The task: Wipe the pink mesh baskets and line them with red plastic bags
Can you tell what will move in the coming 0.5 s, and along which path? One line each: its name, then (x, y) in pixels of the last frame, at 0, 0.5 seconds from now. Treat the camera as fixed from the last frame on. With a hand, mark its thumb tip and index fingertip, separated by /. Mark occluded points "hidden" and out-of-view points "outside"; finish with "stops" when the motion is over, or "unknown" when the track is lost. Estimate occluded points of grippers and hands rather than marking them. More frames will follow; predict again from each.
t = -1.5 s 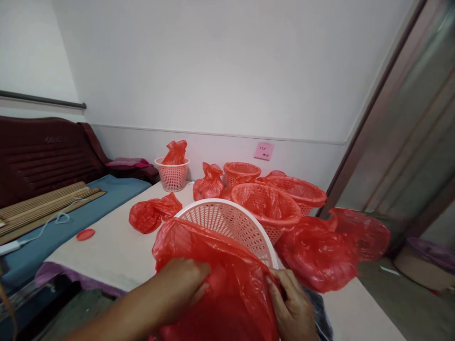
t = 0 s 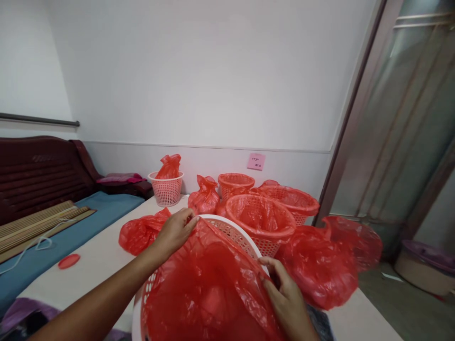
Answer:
left hand: (199, 216)/(193, 224) (207, 211)/(197, 222)
right hand: (263, 271)/(259, 261) (263, 251)/(260, 249)

